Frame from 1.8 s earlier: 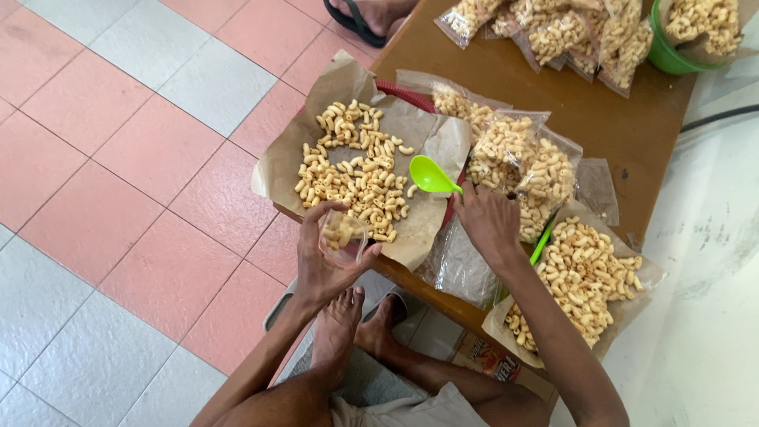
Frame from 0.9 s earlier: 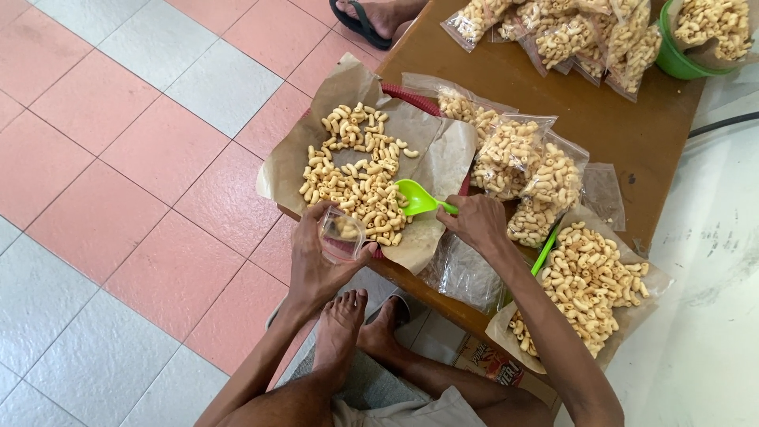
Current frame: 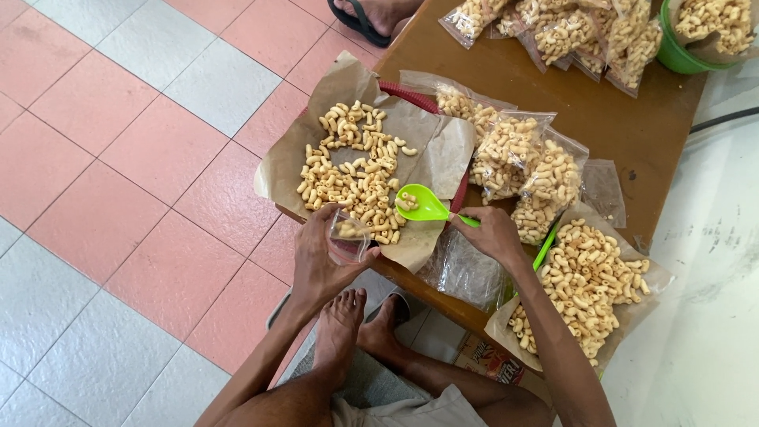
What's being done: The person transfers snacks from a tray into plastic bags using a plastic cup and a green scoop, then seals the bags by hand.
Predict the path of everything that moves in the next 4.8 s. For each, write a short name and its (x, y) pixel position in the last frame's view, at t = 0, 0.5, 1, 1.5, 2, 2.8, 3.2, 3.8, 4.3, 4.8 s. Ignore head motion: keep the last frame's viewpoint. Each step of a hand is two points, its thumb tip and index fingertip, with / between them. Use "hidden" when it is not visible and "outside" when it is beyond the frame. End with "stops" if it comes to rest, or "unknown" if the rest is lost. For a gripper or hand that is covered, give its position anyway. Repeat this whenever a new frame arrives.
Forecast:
green plastic scoop: (427, 205) (410, 213) (435, 188) (426, 206) (423, 209) (430, 206) (432, 208) (387, 223) (426, 173) (409, 188)
right hand: (455, 220)/(458, 222) (448, 232)/(455, 226) (464, 210)/(480, 209) (448, 219)/(461, 221) (450, 220)/(454, 222) (459, 222)/(461, 220) (460, 226)/(462, 225) (425, 255)/(436, 235) (445, 189)/(457, 191) (429, 203)/(437, 205)

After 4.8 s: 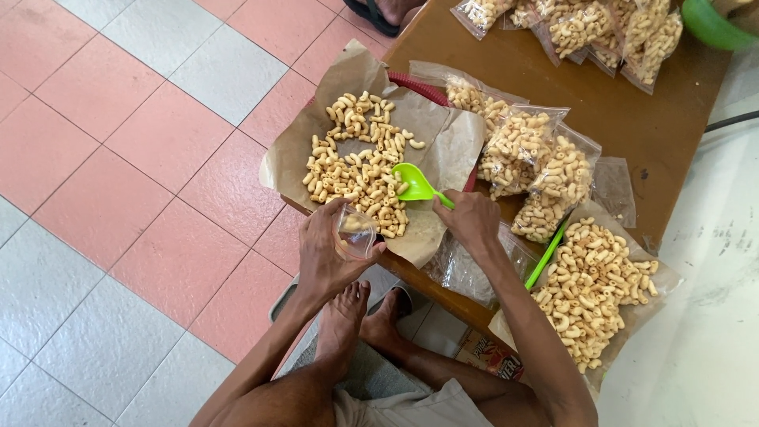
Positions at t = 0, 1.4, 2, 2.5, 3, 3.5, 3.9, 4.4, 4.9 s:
green plastic scoop: (417, 185) (447, 187) (432, 212) (429, 208) (424, 180) (404, 187) (418, 193) (432, 186) (421, 196)
right hand: (437, 201)/(446, 203) (466, 206)/(482, 208) (457, 229)/(462, 233) (461, 230)/(466, 226) (450, 207)/(464, 200) (423, 201)/(432, 203) (440, 212)/(443, 216) (453, 205)/(456, 209) (443, 212)/(450, 214)

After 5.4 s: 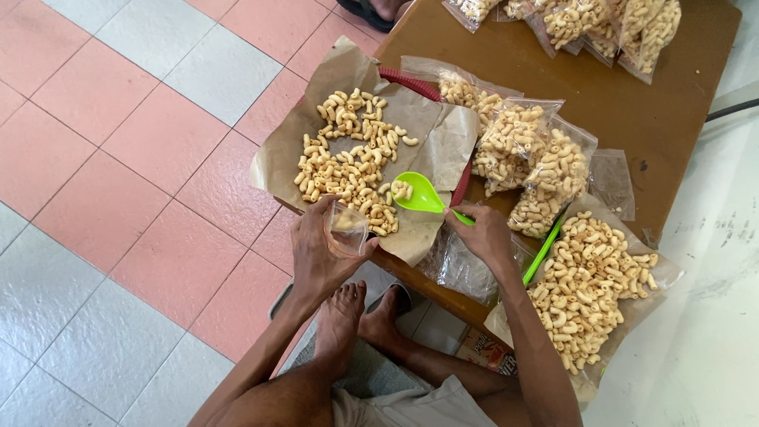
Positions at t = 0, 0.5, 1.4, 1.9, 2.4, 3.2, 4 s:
green plastic scoop: (425, 196) (427, 199) (438, 199) (391, 218) (410, 194) (415, 207) (424, 208)
right hand: (450, 217)/(452, 216) (455, 218)/(455, 218) (465, 223)/(466, 222) (427, 253)/(438, 234) (429, 213)/(441, 210) (439, 224)/(444, 226) (454, 227)/(452, 228)

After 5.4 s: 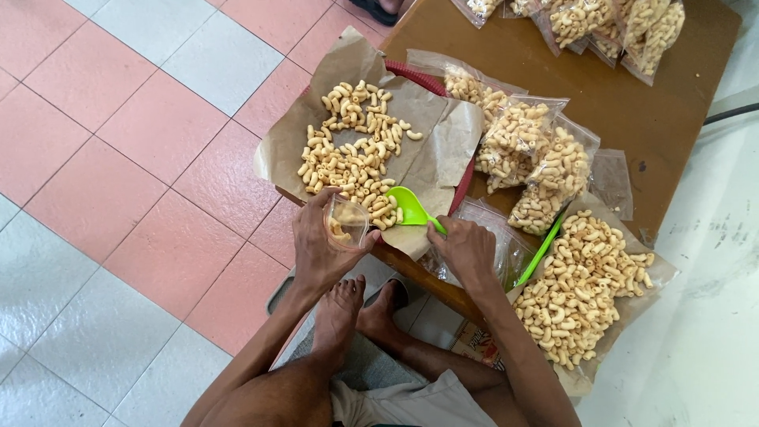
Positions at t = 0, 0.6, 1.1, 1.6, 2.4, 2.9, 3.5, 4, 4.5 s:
green plastic scoop: (412, 209) (431, 199) (417, 193) (411, 179) (424, 194) (436, 190) (399, 209) (424, 192) (408, 212)
right hand: (431, 226)/(440, 227) (459, 224)/(460, 221) (448, 226)/(459, 215) (430, 195)/(440, 195) (449, 214)/(451, 214) (460, 213)/(462, 211) (433, 238)/(442, 226) (448, 215)/(458, 209) (430, 226)/(437, 226)

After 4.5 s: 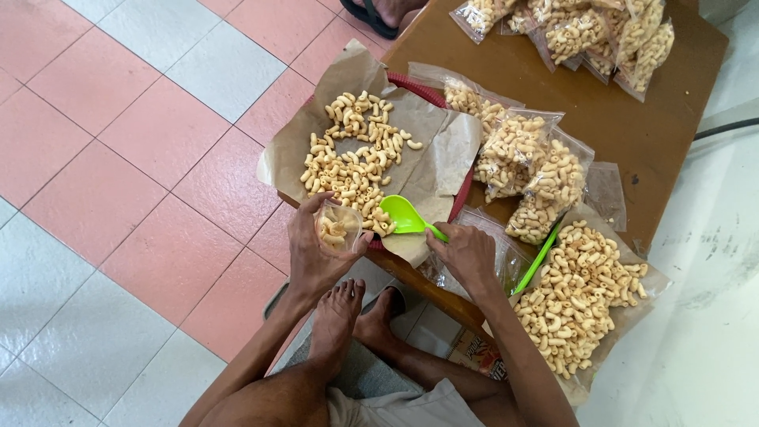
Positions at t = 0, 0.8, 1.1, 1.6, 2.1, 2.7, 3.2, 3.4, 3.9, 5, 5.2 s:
green plastic scoop: (408, 218) (411, 216) (418, 216) (414, 211) (423, 186) (402, 195) (407, 205) (410, 204) (398, 209) (405, 221) (404, 219)
small clear plastic bag: (338, 228) (341, 229) (343, 230) (351, 230) (348, 230) (349, 228) stops
right hand: (429, 232)/(437, 232) (437, 234)/(438, 235) (445, 238)/(444, 236) (447, 239)/(452, 228) (446, 213)/(457, 205) (421, 214)/(430, 212) (428, 222)/(430, 224) (432, 223)/(434, 224) (435, 234)/(440, 225) (427, 236)/(435, 234) (431, 232)/(434, 231)

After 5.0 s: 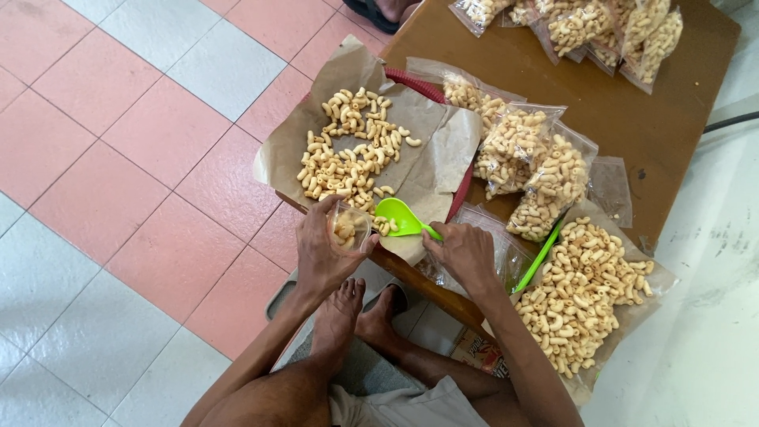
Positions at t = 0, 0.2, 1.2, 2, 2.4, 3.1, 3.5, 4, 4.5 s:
green plastic scoop: (404, 219) (404, 218) (390, 208) (398, 189) (402, 190) (391, 190) (388, 185) (381, 209) (409, 185)
right hand: (427, 235)/(435, 232) (430, 231)/(435, 229) (425, 242)/(438, 226) (417, 206)/(425, 205) (424, 209)/(426, 210) (417, 203)/(419, 203) (414, 201)/(415, 200) (421, 232)/(428, 220) (438, 211)/(447, 203)

